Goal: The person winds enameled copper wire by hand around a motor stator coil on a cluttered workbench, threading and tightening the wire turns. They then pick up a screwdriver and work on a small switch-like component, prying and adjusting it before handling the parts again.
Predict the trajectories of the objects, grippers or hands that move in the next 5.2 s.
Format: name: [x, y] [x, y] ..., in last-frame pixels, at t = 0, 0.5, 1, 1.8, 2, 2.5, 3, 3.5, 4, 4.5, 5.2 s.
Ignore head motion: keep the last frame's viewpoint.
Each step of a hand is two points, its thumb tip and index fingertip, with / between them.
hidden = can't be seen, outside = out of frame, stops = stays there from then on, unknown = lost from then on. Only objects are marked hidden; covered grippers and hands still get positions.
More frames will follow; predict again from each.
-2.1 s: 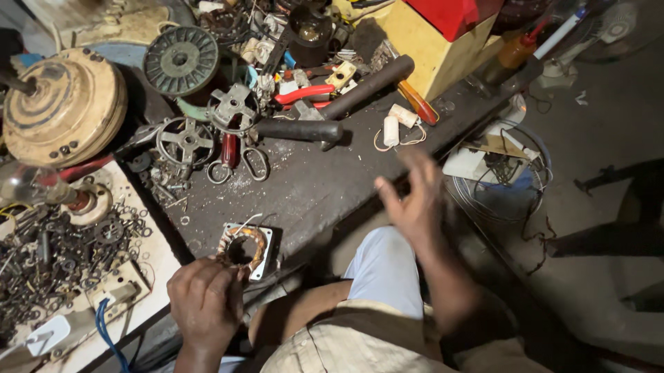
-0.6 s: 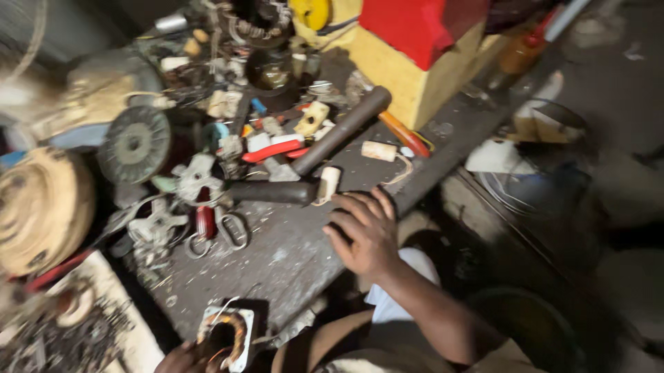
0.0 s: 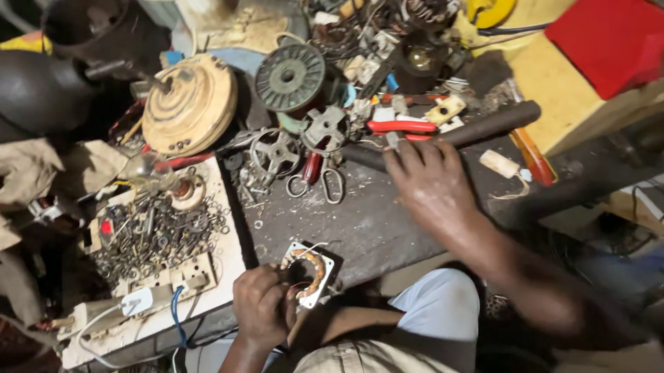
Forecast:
cream plastic gearbox housing: [445, 110] [445, 110] [449, 110] [451, 95] [455, 90] [353, 253] [298, 313] outside outside outside [243, 350]
round white plastic gear: hidden hidden hidden [447, 105] [450, 100] [362, 254] hidden hidden hidden hidden [249, 331]
left hand: [292, 285]/[284, 284] [300, 288]/[287, 285] [302, 285]/[289, 284] [299, 281]/[287, 278] [298, 280]/[288, 277] [320, 348]/[266, 287] [309, 335]/[273, 298] outside/[288, 367] outside/[292, 364] outside [268, 363]/[237, 329]
right hand: [403, 190]/[392, 150] [406, 175]/[407, 140] [456, 116]/[443, 93] [464, 95]/[461, 74] [476, 99]/[476, 70] [372, 260]/[360, 244] [334, 340]/[316, 289] outside/[293, 350] outside/[307, 345] outside/[321, 351] [296, 313]/[317, 246]

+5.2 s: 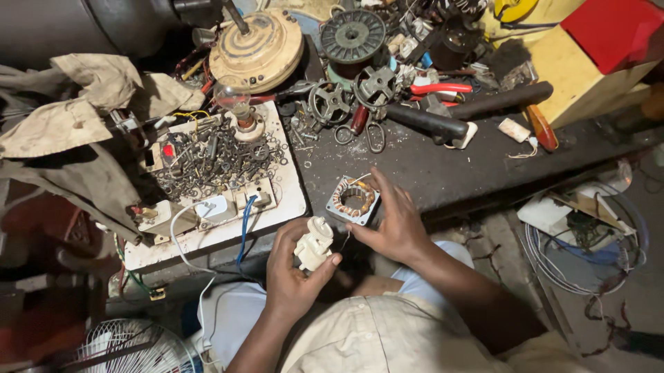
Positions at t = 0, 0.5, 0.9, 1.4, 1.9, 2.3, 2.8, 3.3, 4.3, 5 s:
square motor stator with copper windings: [354, 200] [434, 175] stops
cream plastic gearbox housing: [314, 245] [358, 211] [351, 197] [355, 198] [355, 207] stops
red-handled screwdriver: [361, 115] [361, 115] [361, 115] [361, 115] [369, 112] [377, 109] [410, 175] [402, 171] [400, 158] [389, 209]
left hand: [336, 256]/[311, 226] [368, 227]/[349, 195] [358, 219]/[344, 186] [359, 224]/[349, 190] [359, 235]/[345, 202] [359, 232]/[346, 200] [355, 237]/[356, 193] [356, 237]/[354, 194] [356, 237]/[355, 200] [356, 236]/[354, 202]
right hand: [351, 227]/[378, 167] [431, 199]/[456, 148] [510, 144]/[546, 119] [486, 133]/[498, 116] [359, 129]/[354, 126] [377, 128]/[369, 109] [413, 177]/[426, 144] [396, 169]/[407, 136] [391, 151]/[401, 121] [388, 210]/[399, 201]

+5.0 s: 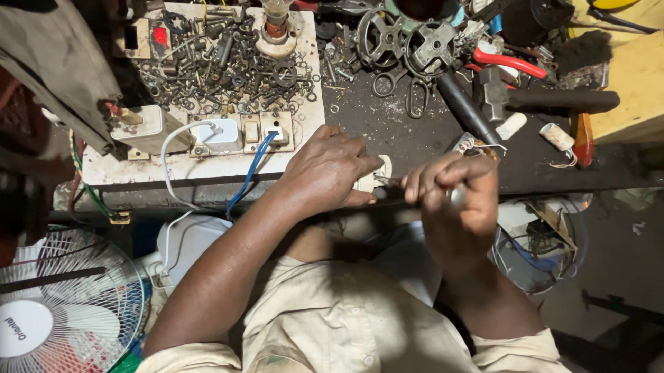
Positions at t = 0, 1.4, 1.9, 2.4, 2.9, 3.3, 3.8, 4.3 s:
cream plastic gearbox housing: [375, 174] [351, 147] [352, 148] [355, 147] [357, 147] [350, 145] [354, 151] [353, 150]
red-handled screwdriver: [413, 185] [376, 214] [371, 213] [368, 213] [358, 210] [364, 210] stops
left hand: [368, 205]/[376, 167] [354, 165]/[352, 139] [353, 162]/[352, 135] [353, 162]/[358, 131] [355, 163]/[360, 132] [354, 165]/[350, 129] [357, 173]/[351, 143] [336, 158]/[345, 140]
right hand: [436, 193]/[451, 185] [374, 239]/[381, 205] [369, 240]/[379, 209] [365, 238]/[374, 209] [366, 233]/[355, 220] [370, 237]/[362, 220] [371, 238]/[369, 217] [373, 236]/[371, 216]

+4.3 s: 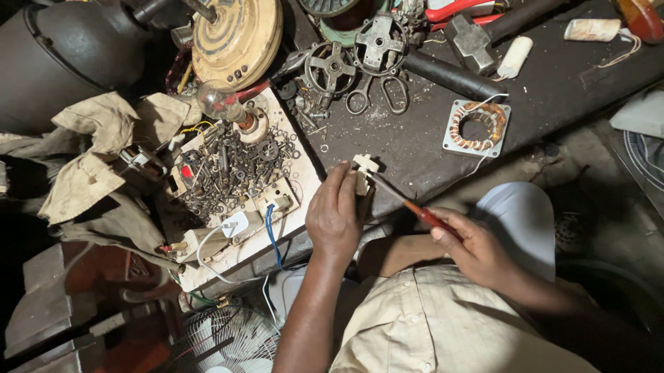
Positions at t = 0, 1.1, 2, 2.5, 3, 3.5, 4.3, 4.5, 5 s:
cream plastic gearbox housing: [364, 173] [363, 174] [357, 181] [350, 180] [351, 179] [350, 180] [357, 174] stops
red-handled screwdriver: [421, 213] [422, 212] [418, 220] [412, 218] [409, 219] [409, 218] [413, 214] [413, 213] [403, 218]
left hand: [355, 187]/[350, 170] [360, 189]/[360, 175] [373, 191]/[343, 185] [366, 191]/[337, 188] [367, 190]/[337, 187] [370, 189]/[338, 186] [370, 186]/[348, 185] stops
right hand: [435, 234]/[427, 214] [435, 235]/[422, 210] [433, 244]/[426, 215] [424, 241]/[419, 212] [419, 242]/[414, 212] [419, 242]/[413, 212] [422, 236]/[418, 207] [422, 235]/[417, 207] [410, 242]/[400, 218]

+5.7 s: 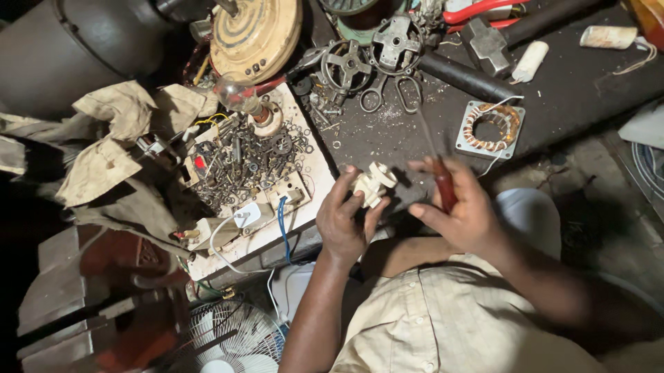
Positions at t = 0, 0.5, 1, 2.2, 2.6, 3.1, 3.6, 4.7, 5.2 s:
cream plastic gearbox housing: [371, 185] [377, 187] [369, 197] [396, 180] [393, 183] [394, 177] stops
round white plastic gear: [383, 174] [409, 158] [400, 142] stops
red-handled screwdriver: [441, 174] [436, 151] [414, 137] [426, 158] [439, 160] [583, 18] [549, 37] [547, 34] [556, 50]
left hand: [388, 200]/[359, 191] [393, 202]/[363, 191] [382, 206]/[351, 201] [400, 191]/[374, 170] [403, 195]/[376, 173] stops
right hand: [420, 209]/[433, 165] [413, 179]/[412, 137] [400, 160]/[407, 124] [415, 180]/[412, 168] [429, 185]/[428, 153] [574, 42]/[588, 17] [556, 50]/[574, 32] [555, 55]/[551, 44] [331, 116]/[325, 107]

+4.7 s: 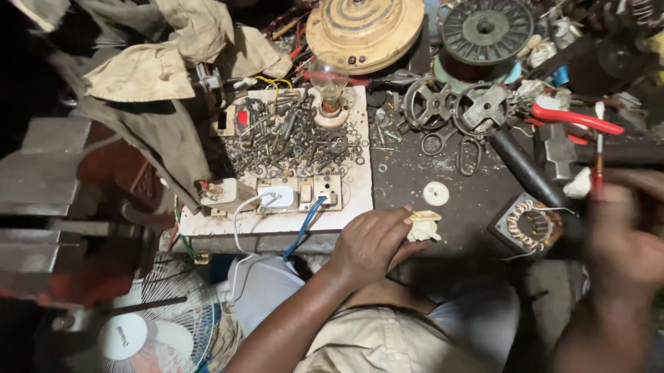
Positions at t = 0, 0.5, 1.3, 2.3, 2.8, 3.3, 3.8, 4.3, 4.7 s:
red-handled screwdriver: [598, 174] [598, 191] stops
small dark metal screw: hidden hidden [419, 160] [433, 240] [432, 239] [440, 253] [440, 245] [434, 243] [432, 243]
left hand: [421, 245]/[407, 221] [418, 248]/[405, 224] [419, 247]/[406, 222] [426, 253]/[410, 221] [420, 246]/[411, 221] [402, 241]/[412, 221] [415, 249]/[415, 228] stops
right hand: [604, 199]/[605, 187] [379, 144]/[377, 133] [423, 163]/[421, 158] [442, 249]/[440, 238] [443, 245]/[439, 236] [447, 260]/[448, 253] [446, 254]/[449, 246] [440, 250]/[443, 242] [437, 249]/[441, 243]

